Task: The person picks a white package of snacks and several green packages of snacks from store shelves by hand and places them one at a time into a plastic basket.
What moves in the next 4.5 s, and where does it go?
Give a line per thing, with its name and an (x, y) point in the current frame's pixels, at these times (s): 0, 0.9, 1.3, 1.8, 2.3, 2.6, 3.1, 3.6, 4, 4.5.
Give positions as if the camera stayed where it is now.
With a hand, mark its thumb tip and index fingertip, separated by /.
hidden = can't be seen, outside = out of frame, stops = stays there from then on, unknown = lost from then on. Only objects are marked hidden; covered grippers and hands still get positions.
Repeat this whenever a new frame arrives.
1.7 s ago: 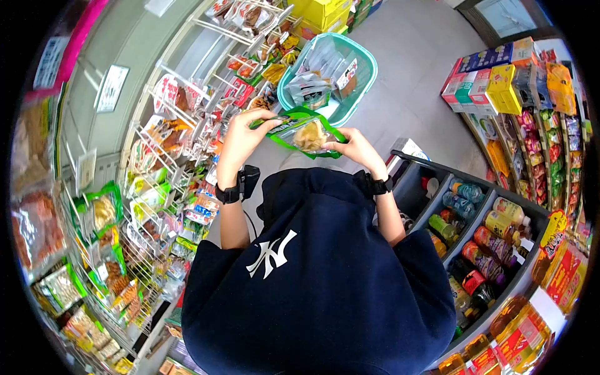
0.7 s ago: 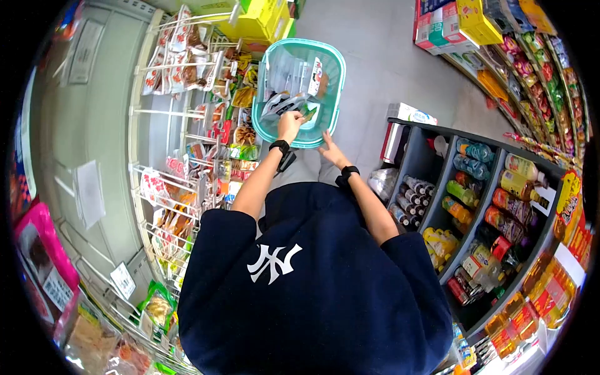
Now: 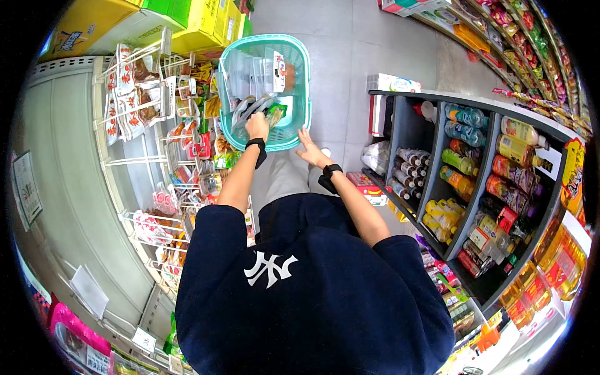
left hand: (264, 115)/(263, 116) (265, 160)/(264, 153) (261, 198)/(259, 193) (261, 230)/(264, 227) (286, 267)/(286, 262) (297, 274)/(296, 269) (295, 285)/(294, 281) (282, 307)/(281, 304) (274, 322)/(272, 319) (267, 343)/(265, 341)
right hand: (296, 149)/(300, 127) (293, 151)/(297, 127) (301, 143)/(300, 134) (331, 155)/(325, 154) (322, 192)/(318, 193) (317, 206)/(315, 206) (295, 226)/(295, 226) (272, 263)/(272, 261) (261, 290)/(262, 288) (260, 320)/(259, 317)

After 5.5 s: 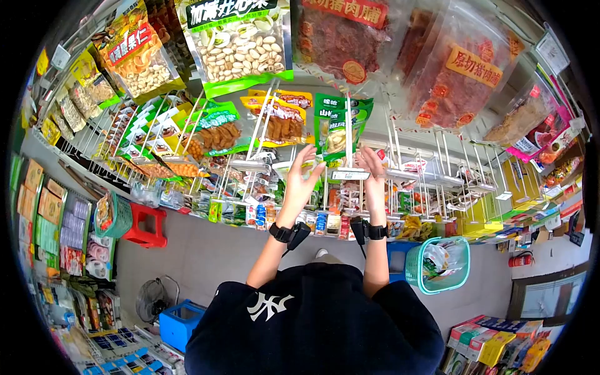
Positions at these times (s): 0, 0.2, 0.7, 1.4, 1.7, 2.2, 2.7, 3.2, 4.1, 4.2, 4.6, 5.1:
green chicken feet snack package: (337, 127) (337, 127) (335, 131) (344, 140) (349, 160) (351, 185) (349, 208) (347, 221) (326, 261) (321, 266) (308, 289) (297, 313)
left hand: (323, 163)/(313, 145) (332, 159)/(320, 140) (335, 157)/(324, 140) (333, 155)/(329, 151) (332, 164)/(334, 162) (329, 184)/(336, 186) (323, 203)/(326, 211) (320, 216)/(323, 218) (298, 258)/(305, 255) (293, 266)/(299, 263) (276, 291)/(283, 287) (266, 317)/(273, 314)
right hand: (364, 162)/(368, 147) (363, 157)/(371, 141) (355, 152)/(363, 136) (371, 162)/(369, 154) (364, 170)/(367, 159) (364, 191)/(360, 188) (361, 211)/(359, 207) (357, 227)/(354, 220) (334, 276)/(334, 266) (331, 282)/(330, 271) (317, 305)/(316, 295) (306, 329)/(305, 317)

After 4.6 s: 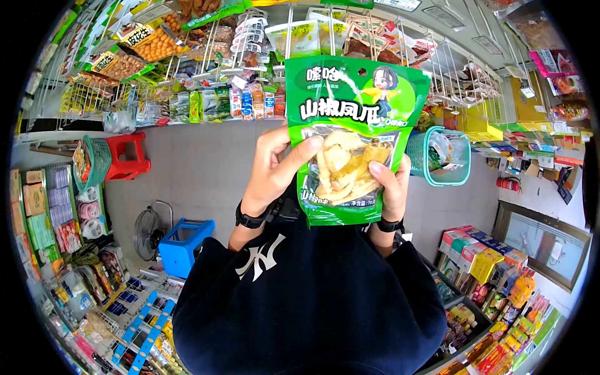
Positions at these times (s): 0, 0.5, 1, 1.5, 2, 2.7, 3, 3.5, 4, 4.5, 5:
green chicken feet snack package: (351, 142) (335, 186) (337, 192) (335, 188) (327, 193) (317, 188) (332, 186) (347, 184) (347, 173) (368, 171) (372, 165)
left hand: (316, 139)/(322, 136) (302, 190)/(309, 183) (304, 207)/(307, 189) (306, 225)/(306, 198) (303, 232)/(303, 207) (290, 219)/(290, 194) (307, 235)/(306, 205) (316, 228)/(320, 198) (318, 220)/(318, 187) (337, 212)/(340, 180) (332, 222)/(327, 157)
right hand: (370, 162)/(366, 149) (356, 205)/(352, 186) (356, 213)/(352, 191) (354, 211)/(350, 187) (353, 214)/(346, 190) (334, 236)/(336, 222) (347, 236)/(348, 219) (355, 237)/(356, 222) (354, 226)/(353, 213) (362, 223)/(365, 204) (360, 217)/(364, 199)

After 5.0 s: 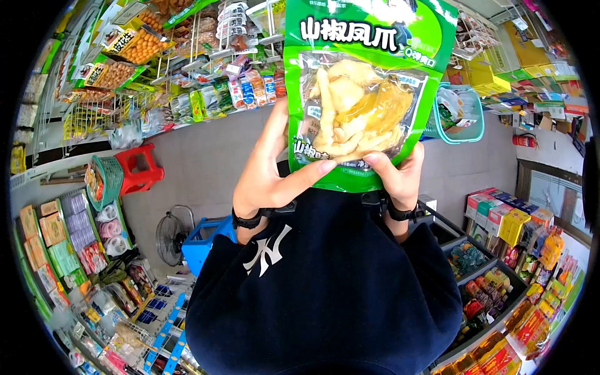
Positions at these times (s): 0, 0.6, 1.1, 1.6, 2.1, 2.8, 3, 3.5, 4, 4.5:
green chicken feet snack package: (363, 86) (349, 84) (349, 86) (346, 88) (433, 98) (495, 135) (505, 145) (521, 167) (529, 178) (535, 190)
left hand: (330, 160)/(309, 85) (319, 155)/(295, 87) (319, 155)/(297, 91) (316, 151)/(294, 97) (401, 143)/(387, 93) (473, 163)/(471, 115) (484, 170)/(484, 121) (509, 185)/(510, 153) (518, 193)/(520, 167) (527, 207)/(531, 181)
right hand: (364, 152)/(366, 132) (351, 150)/(353, 127) (349, 149)/(352, 129) (347, 152)/(348, 131) (416, 154)/(418, 133) (477, 174)/(479, 156) (487, 181)/(491, 164) (504, 194)/(506, 181) (513, 202)/(516, 190) (520, 211)/(523, 201)

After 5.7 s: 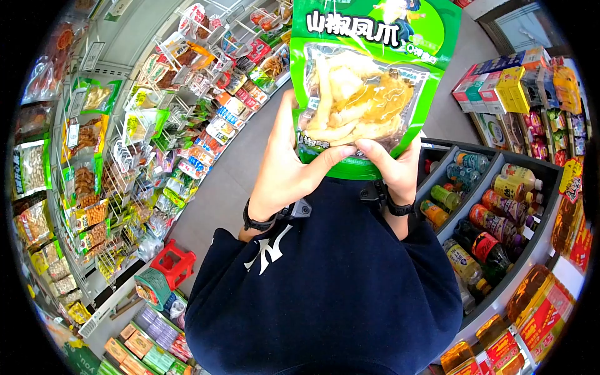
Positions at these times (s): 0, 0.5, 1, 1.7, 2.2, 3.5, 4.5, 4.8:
green chicken feet snack package: (367, 81) (375, 85) (381, 91) (395, 99) (392, 101) (399, 34) outside outside
left hand: (354, 144)/(319, 81) (343, 140)/(328, 93) (339, 139)/(332, 103) (349, 149)/(343, 114) (356, 147)/(349, 113) (368, 58)/(361, 28) outside outside
right hand: (364, 139)/(364, 117) (376, 143)/(377, 117) (382, 151)/(386, 121) (390, 161)/(393, 130) (391, 161)/(393, 129) (394, 83)/(396, 62) (345, 0)/outside outside

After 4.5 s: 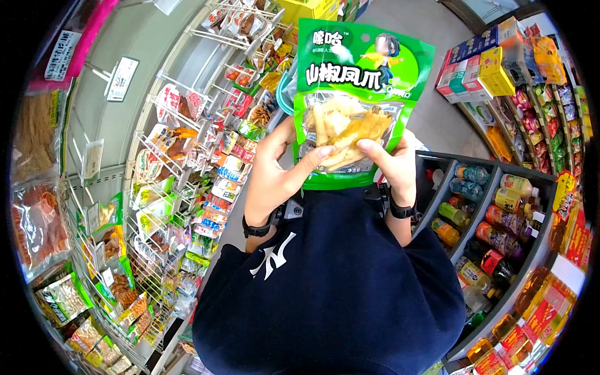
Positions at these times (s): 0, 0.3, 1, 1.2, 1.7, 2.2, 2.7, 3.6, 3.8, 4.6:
green chicken feet snack package: (355, 107) (344, 104) (342, 88) (343, 75) (338, 46) (336, 37) (342, 29) (367, 34) (369, 37) (372, 61)
left hand: (329, 146)/(320, 114) (312, 138)/(309, 114) (293, 105)/(296, 105) (297, 90)/(300, 89) (297, 65)/(299, 62) (301, 57)/(302, 55) (315, 52)/(311, 48) (348, 60)/(343, 57) (349, 65)/(345, 63) (354, 75)/(345, 67)
right hand: (359, 141)/(360, 123) (350, 137)/(351, 117) (358, 119)/(356, 97) (361, 102)/(356, 82) (364, 69)/(352, 51) (365, 57)/(351, 43) (373, 47)/(356, 34) (394, 50)/(374, 34) (396, 54)/(375, 37) (398, 71)/(385, 64)

